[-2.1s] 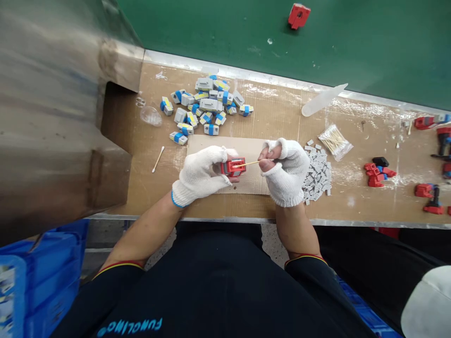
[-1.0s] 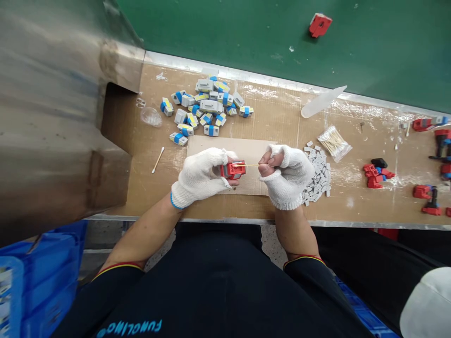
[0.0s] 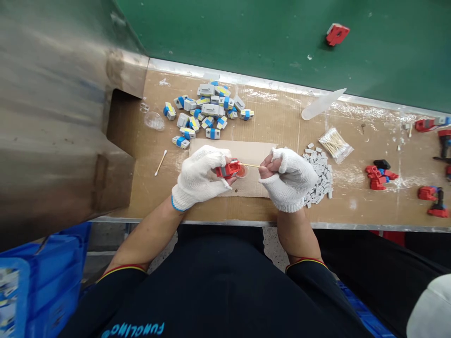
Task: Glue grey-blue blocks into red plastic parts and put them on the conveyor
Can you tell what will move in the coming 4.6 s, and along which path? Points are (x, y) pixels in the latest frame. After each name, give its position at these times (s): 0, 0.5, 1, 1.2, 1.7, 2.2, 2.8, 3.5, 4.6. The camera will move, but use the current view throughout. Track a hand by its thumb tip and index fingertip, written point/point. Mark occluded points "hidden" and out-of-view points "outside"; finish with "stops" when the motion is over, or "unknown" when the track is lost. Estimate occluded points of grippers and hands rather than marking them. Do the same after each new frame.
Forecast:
red plastic part: (228, 169) (228, 166) (230, 166) (230, 166) (230, 166) (230, 166) (232, 168) (233, 176) (234, 176)
left hand: (237, 177)/(232, 165) (234, 176)/(232, 164) (232, 175)/(231, 167) (233, 176)/(232, 167) (233, 176)/(233, 168) (231, 176)/(232, 168) (238, 180)/(232, 169) (239, 191)/(233, 173) (238, 193)/(232, 174)
right hand: (252, 164)/(261, 175) (247, 166)/(261, 178) (247, 170)/(262, 178) (248, 169)/(262, 178) (249, 168)/(263, 179) (249, 168)/(263, 177) (263, 167)/(273, 172) (260, 169)/(270, 173) (255, 170)/(266, 175)

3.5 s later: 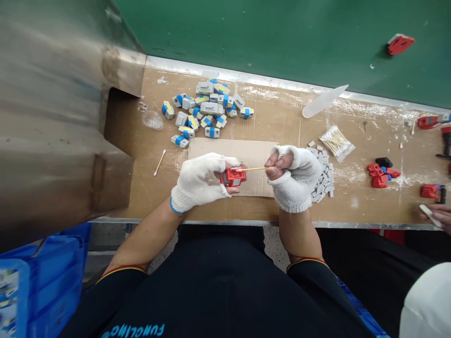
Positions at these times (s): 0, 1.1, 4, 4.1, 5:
red plastic part: (233, 176) (234, 176) hidden hidden (165, 122)
wooden cotton swab: (252, 169) (248, 169) (274, 164) (260, 167) (246, 176)
right hand: (260, 168)/(270, 172) (255, 169)/(267, 174) (283, 161)/(289, 168) (268, 163)/(277, 172) (226, 142)/(224, 141)

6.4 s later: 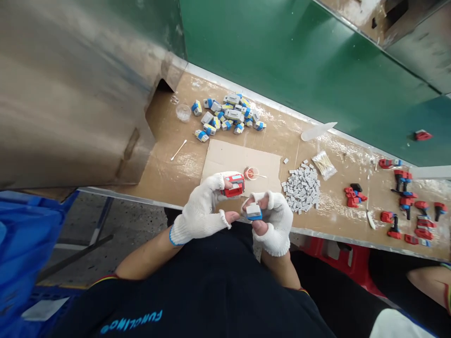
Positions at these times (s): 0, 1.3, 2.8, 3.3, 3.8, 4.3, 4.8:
red plastic part: (234, 185) (239, 195) (244, 216) (244, 222) (240, 215) (233, 250) (235, 248)
grey-blue block: (253, 212) (239, 215) (244, 230) (244, 239) (232, 227) (219, 235) (220, 233)
left hand: (238, 222)/(231, 188) (244, 233)/(242, 200) unknown
right hand: (250, 221)/(255, 206) (240, 219)/(240, 212) (248, 236)/(252, 204) (229, 250)/(248, 234) (224, 237)/(235, 234) (217, 278)/(228, 244) (220, 259)/(228, 242)

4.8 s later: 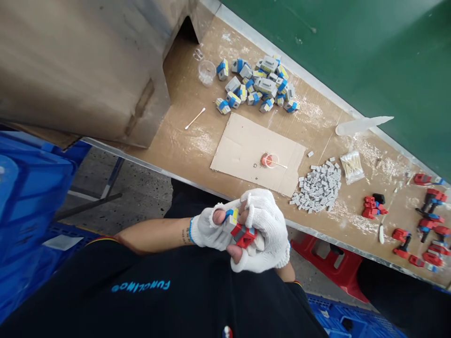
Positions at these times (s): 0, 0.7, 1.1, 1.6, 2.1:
red plastic part: (244, 237) (247, 244) (248, 237) (247, 242) (252, 244)
grey-blue block: (231, 218) (232, 228) (235, 222) (233, 224) (238, 227)
left hand: (225, 214)/(272, 213) (228, 225)/(273, 225) (231, 216)/(266, 215) (227, 221)/(242, 226) (235, 230)/(251, 224)
right hand: (226, 243)/(237, 229) (234, 251)/(242, 239) (228, 248)/(248, 228) unknown

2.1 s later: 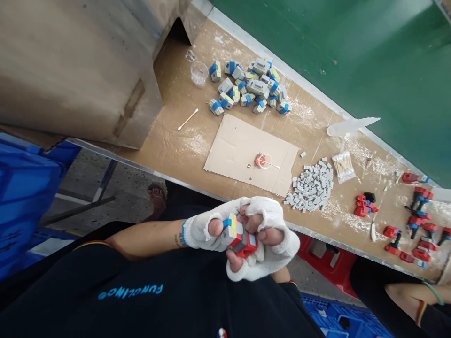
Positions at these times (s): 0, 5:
red plastic part: (245, 244) (246, 217)
grey-blue block: (231, 228) (245, 230)
right hand: (207, 244)/(226, 230) (261, 232)/(240, 208)

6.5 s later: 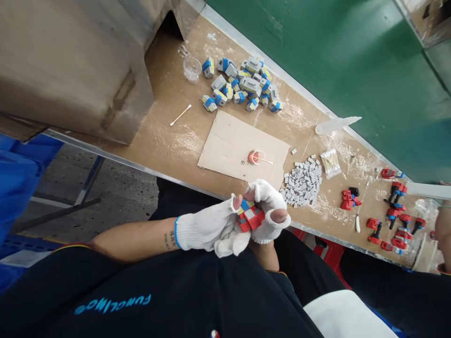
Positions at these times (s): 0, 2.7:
red plastic part: (251, 219) (231, 240)
grey-blue block: (243, 206) (227, 231)
left hand: (249, 189)/(237, 249) (224, 218)/(234, 253)
right hand: (285, 212)/(247, 205) (228, 216)/(227, 228)

